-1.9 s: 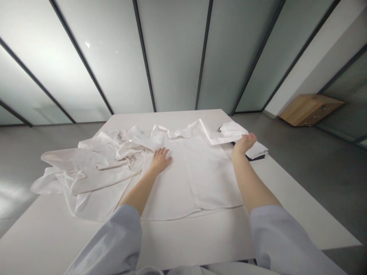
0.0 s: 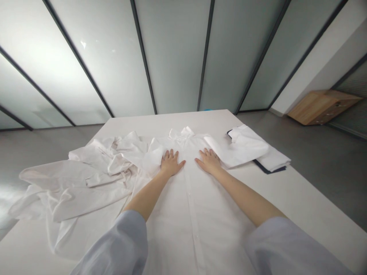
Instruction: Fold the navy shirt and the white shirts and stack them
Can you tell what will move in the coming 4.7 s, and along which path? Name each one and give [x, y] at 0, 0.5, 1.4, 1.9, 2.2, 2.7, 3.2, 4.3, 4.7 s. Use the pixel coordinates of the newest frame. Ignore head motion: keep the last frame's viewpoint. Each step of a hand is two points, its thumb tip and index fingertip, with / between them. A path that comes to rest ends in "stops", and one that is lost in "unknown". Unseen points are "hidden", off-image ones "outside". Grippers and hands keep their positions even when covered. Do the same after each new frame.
left hand: [185, 161]/[177, 152] [181, 154]/[175, 149] [176, 166]/[170, 156] [177, 166]/[171, 156] [177, 164]/[171, 155] [181, 164]/[174, 151] [173, 157]/[170, 149] [163, 173]/[160, 175] [155, 188]/[155, 178]
right hand: [196, 159]/[199, 151] [200, 150]/[201, 148] [210, 158]/[207, 152] [243, 145]/[243, 144] [214, 150]/[210, 142] [207, 166]/[203, 162] [203, 174]/[202, 162] [211, 159]/[207, 160] [210, 160]/[207, 161]

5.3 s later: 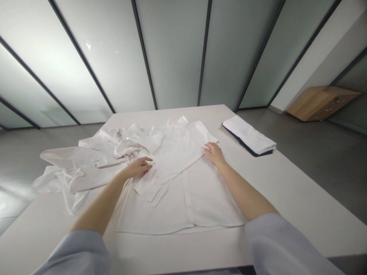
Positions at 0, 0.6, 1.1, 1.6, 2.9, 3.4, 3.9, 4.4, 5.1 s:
left hand: [153, 168]/[154, 163] [169, 157]/[167, 150] [170, 159]/[168, 152] [168, 159]/[168, 154] [171, 160]/[168, 152] [166, 156]/[166, 152] [149, 149]/[149, 148] unknown
right hand: [206, 149]/[203, 146] [202, 150]/[206, 147] [203, 133]/[202, 133] [205, 129]/[206, 129] [206, 144]/[207, 138] [199, 153]/[198, 146] [198, 157]/[196, 152] [198, 156]/[196, 152] [201, 149]/[198, 147]

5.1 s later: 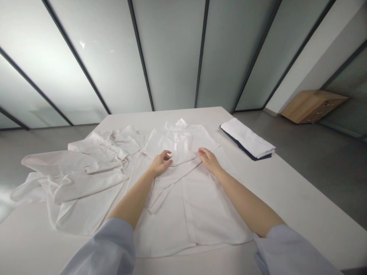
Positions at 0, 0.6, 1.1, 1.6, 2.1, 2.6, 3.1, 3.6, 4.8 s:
left hand: [172, 161]/[172, 157] [173, 162]/[174, 162] [173, 166]/[178, 161] [168, 166]/[176, 158] [162, 163]/[169, 155] [164, 166]/[167, 155] [160, 155]/[163, 152] [154, 154]/[151, 151] [147, 135]/[147, 136]
right hand: [199, 153]/[195, 150] [196, 150]/[195, 149] [186, 141]/[187, 138] [224, 160]/[229, 164] [225, 173]/[222, 172] [224, 175]/[221, 169] [203, 163]/[200, 164] [207, 161]/[205, 156] [210, 162]/[207, 158]

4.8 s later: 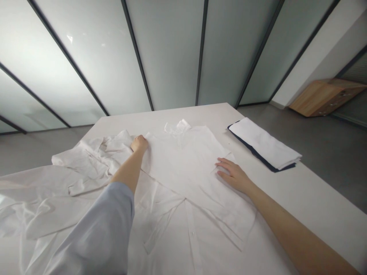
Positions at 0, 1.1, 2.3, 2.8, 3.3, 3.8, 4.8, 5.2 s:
white button-up shirt: [186, 189] [189, 190] [193, 208] [191, 222] [188, 213] [188, 212] [188, 218] [189, 217]
left hand: [144, 140]/[145, 141] [161, 154]/[156, 146] [166, 170]/[159, 160] [166, 170]/[155, 167] [167, 148]/[162, 147] [166, 147]/[167, 144] [170, 154]/[166, 145] [174, 158]/[165, 149]
right hand: [218, 172]/[214, 166] [212, 164]/[212, 157] [203, 161]/[204, 152] [203, 171]/[207, 169] [195, 146]/[196, 145] [195, 142]/[192, 142] [193, 149]/[192, 144] [195, 154]/[196, 145]

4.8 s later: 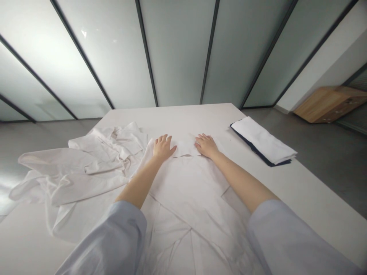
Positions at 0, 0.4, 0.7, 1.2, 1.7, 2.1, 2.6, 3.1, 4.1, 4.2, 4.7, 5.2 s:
white button-up shirt: [188, 205] [189, 204] [191, 202] [188, 183] [187, 160] [185, 150] stops
left hand: [175, 146]/[171, 138] [178, 151]/[170, 142] [178, 148]/[171, 138] [181, 170]/[173, 158] [181, 150]/[173, 142] [191, 167]/[180, 155] [188, 165]/[177, 150] [181, 175]/[176, 162] [174, 170]/[174, 166] [174, 170]/[174, 166] [173, 169]/[174, 166] [178, 174]/[178, 168]
right hand: [196, 144]/[195, 139] [198, 148]/[199, 140] [192, 166]/[195, 155] [191, 149]/[194, 142] [193, 162]/[197, 152] [190, 150]/[194, 143] [197, 173]/[196, 169] [198, 182]/[193, 175] [199, 175]/[196, 175] [199, 175]/[196, 175] [199, 175]/[196, 175] [199, 177]/[199, 177]

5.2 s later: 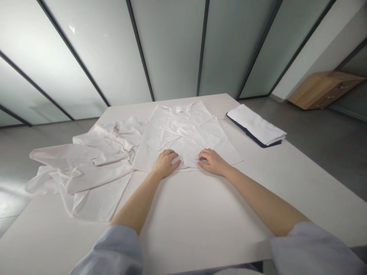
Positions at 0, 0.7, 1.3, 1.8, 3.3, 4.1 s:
white button-up shirt: [184, 137] [184, 137] [184, 135] [184, 135] [184, 134] [190, 130]
left hand: [180, 161]/[179, 156] [186, 168]/[188, 166] [185, 166]/[187, 168] [188, 173]/[188, 164] [145, 164]/[154, 159] [128, 108]/[128, 107]
right hand: [198, 162]/[199, 162] [199, 160]/[200, 162] [198, 161]/[199, 163] [198, 162]/[199, 163] [230, 158]/[217, 152] [252, 101]/[250, 102]

